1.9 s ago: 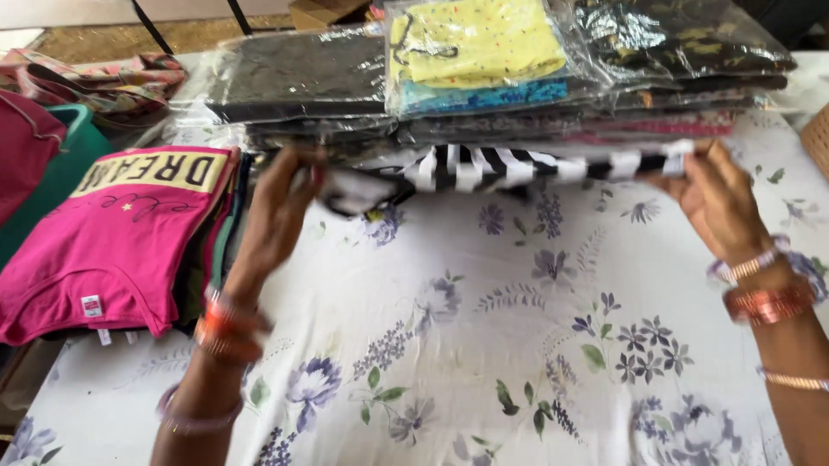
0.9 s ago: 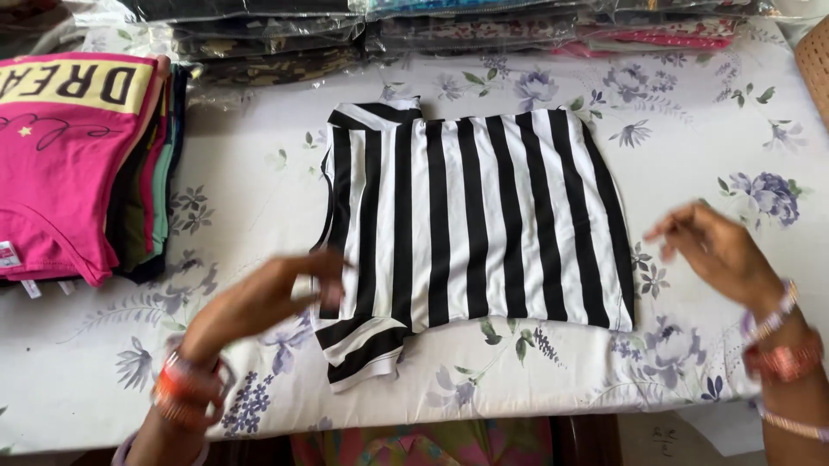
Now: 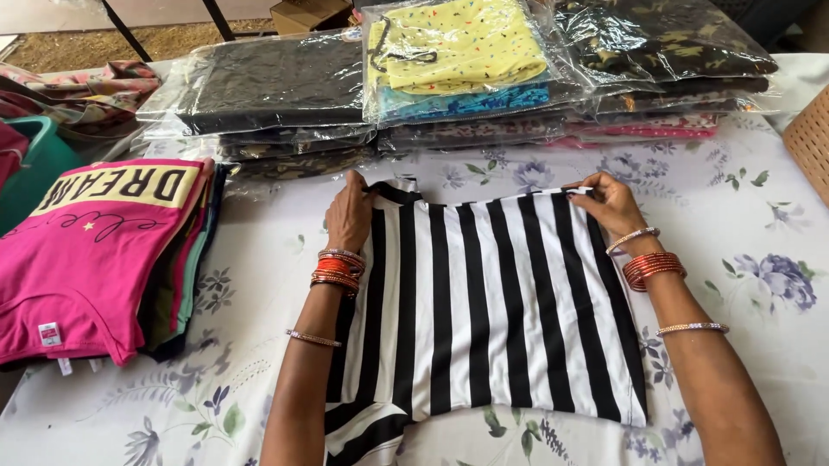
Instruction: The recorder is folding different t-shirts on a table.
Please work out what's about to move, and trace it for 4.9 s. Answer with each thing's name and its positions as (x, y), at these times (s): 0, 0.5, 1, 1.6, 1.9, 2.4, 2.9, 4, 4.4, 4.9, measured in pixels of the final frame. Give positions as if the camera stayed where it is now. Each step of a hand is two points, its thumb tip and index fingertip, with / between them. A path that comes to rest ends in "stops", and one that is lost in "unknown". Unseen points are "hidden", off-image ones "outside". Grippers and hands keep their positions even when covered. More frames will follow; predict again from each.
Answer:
black and white striped t-shirt: (482, 304) (484, 294) (478, 287) (475, 293) (472, 289) (471, 300) (478, 299) stops
left hand: (375, 189)/(358, 185) (361, 183)/(363, 171) (353, 191)/(341, 193) (336, 231)/(335, 211) (362, 303)/(333, 284) (322, 332)/(321, 317) (383, 445)/(384, 412) (391, 347)/(383, 297) (453, 322)/(438, 273) (394, 260)/(376, 228)
right hand: (570, 204)/(574, 195) (572, 190)/(574, 177) (568, 186)/(580, 168) (551, 219)/(566, 188) (554, 219)/(568, 188) (556, 262)/(571, 219) (635, 425)/(633, 402) (604, 359)/(616, 302) (516, 322)/(528, 269) (577, 248)/(592, 213)

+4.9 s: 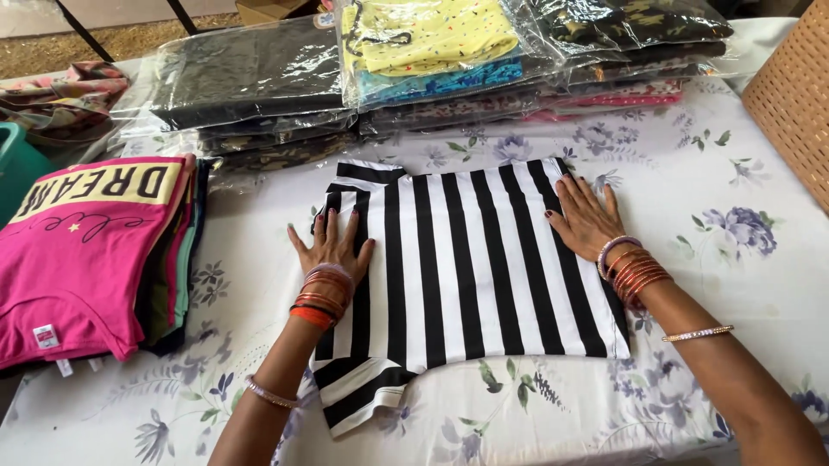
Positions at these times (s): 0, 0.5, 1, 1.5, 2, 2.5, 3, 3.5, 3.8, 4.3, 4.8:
left hand: (374, 242)/(354, 213) (391, 237)/(398, 208) (398, 224)/(389, 194) (329, 213)/(314, 191) (420, 252)/(407, 217) (344, 295)/(332, 260) (439, 340)/(435, 291) (374, 358)/(360, 301) (368, 437)/(359, 391) (346, 377)/(341, 364) (348, 319)/(339, 304)
right hand: (549, 216)/(561, 182) (511, 201)/(517, 171) (499, 197)/(507, 156) (529, 182)/(543, 153) (473, 242)/(482, 200) (569, 265)/(573, 225) (507, 336)/(497, 284) (595, 295)/(594, 249) (592, 381)/(576, 319) (579, 383)/(569, 346) (609, 361)/(600, 345)

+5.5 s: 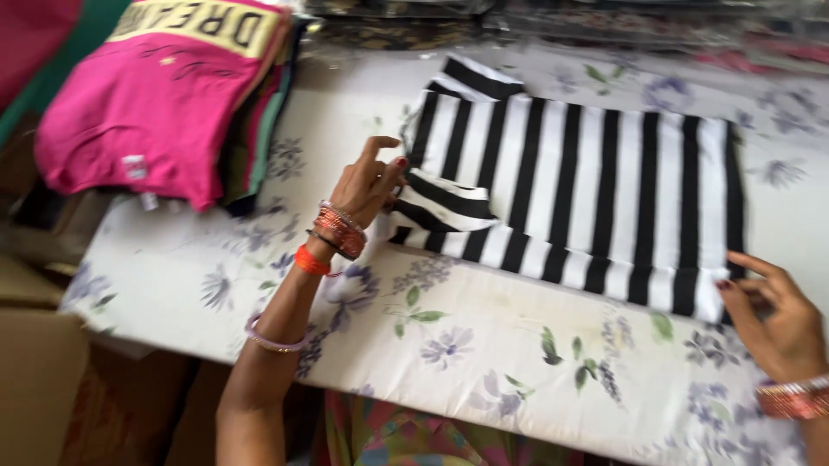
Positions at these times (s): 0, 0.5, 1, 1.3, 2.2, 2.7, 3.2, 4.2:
left hand: (403, 164)/(396, 149) (393, 226)/(389, 192) (384, 222)/(382, 198) (399, 224)/(392, 197) (497, 254)/(514, 217) (500, 228)/(499, 216) (502, 216)/(502, 203) (417, 242)/(402, 183)
right hand: (713, 291)/(725, 265) (712, 288)/(739, 261) (708, 284)/(741, 260) (730, 286)/(754, 258) (643, 320)/(653, 258) (675, 278)/(674, 249) (683, 267)/(692, 258) (663, 303)/(693, 243)

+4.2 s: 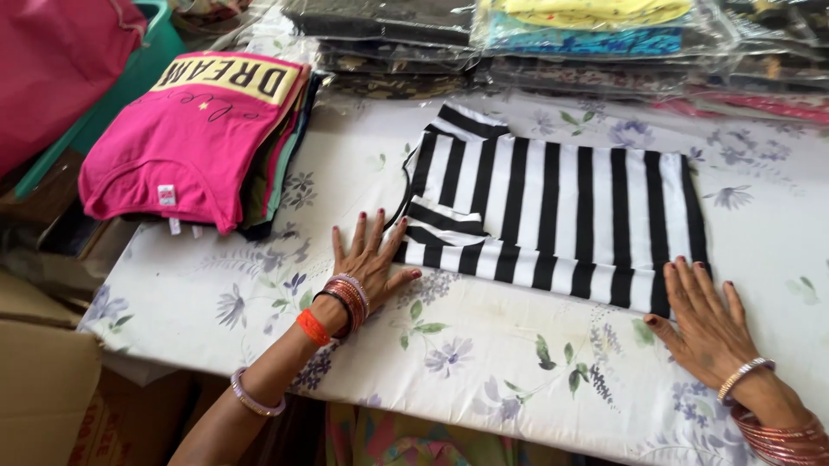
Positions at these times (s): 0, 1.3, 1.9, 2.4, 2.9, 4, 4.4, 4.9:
black and white striped t-shirt: (547, 215) (539, 226) (538, 237) (541, 242) (546, 241) (534, 240) stops
left hand: (420, 270)/(405, 218) (452, 145)/(440, 135) (439, 183)/(443, 170) (443, 176)/(440, 168) (440, 200)/(432, 174) (412, 155)/(411, 153) (467, 174)/(471, 156) (468, 181)/(465, 150)
right hand: (649, 320)/(668, 263) (660, 178)/(665, 166) (678, 215)/(681, 205) (687, 207)/(692, 197) (681, 230)/(687, 221) (672, 255)/(672, 243) (638, 223)/(647, 189) (661, 205)/(672, 173)

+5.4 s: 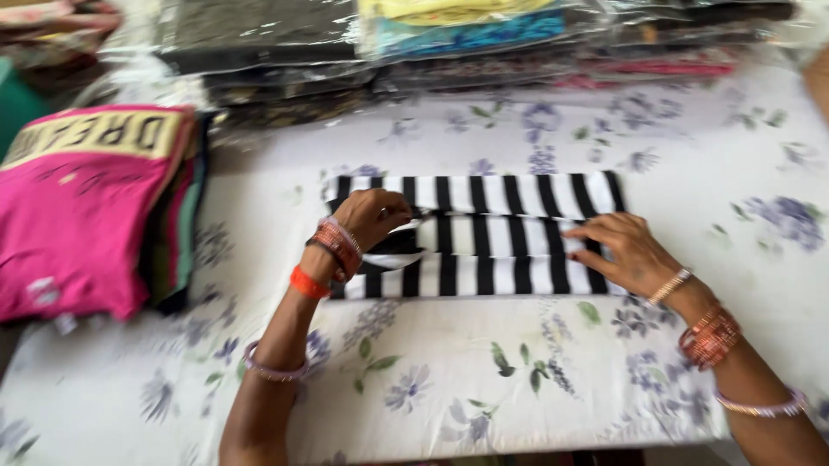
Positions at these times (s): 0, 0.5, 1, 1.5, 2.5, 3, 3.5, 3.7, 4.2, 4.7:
left hand: (409, 222)/(406, 220) (385, 245)/(424, 234) (398, 273)/(402, 263) (390, 224)/(373, 215) (385, 315)/(373, 267) (366, 262)/(364, 250) (358, 252)/(351, 244) (359, 233)/(355, 229) (353, 220)/(362, 215) (353, 215)/(354, 197)
right hand: (576, 258)/(571, 236) (578, 276)/(581, 260) (581, 277)/(581, 262) (583, 276)/(583, 260) (584, 278)/(584, 262) (597, 263)/(595, 248) (603, 264)/(597, 252) (603, 256)/(600, 244) (614, 242)/(613, 230) (606, 232)/(606, 203)

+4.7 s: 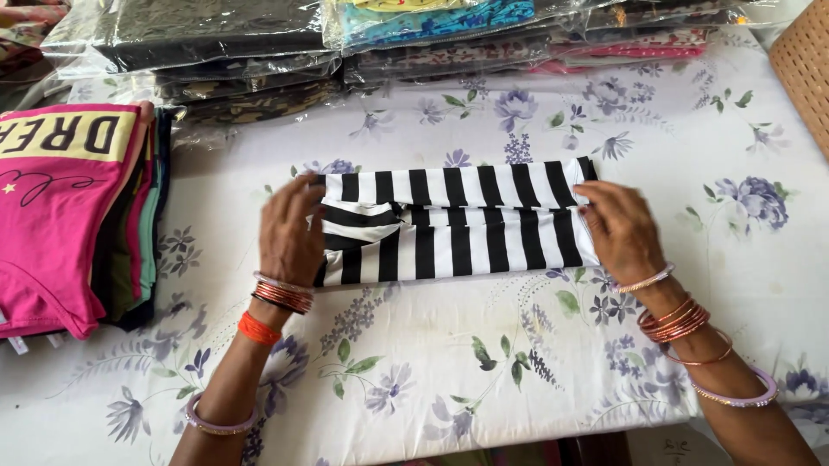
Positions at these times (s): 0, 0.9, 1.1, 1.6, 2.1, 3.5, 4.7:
black and white striped t-shirt: (453, 223) (460, 217) (460, 217) (452, 216) (453, 214) (393, 209) (387, 219)
left hand: (322, 208)/(322, 189) (339, 234)/(315, 197) (336, 229)/(303, 194) (381, 244)/(363, 205) (376, 227)/(346, 182) (169, 221)/(218, 194) (458, 301)/(451, 274)
right hand: (576, 216)/(575, 187) (553, 238)/(561, 194) (549, 236)/(556, 191) (581, 199)/(612, 191) (575, 191)/(595, 187) (350, 173)/(357, 165) (457, 167)/(472, 155)

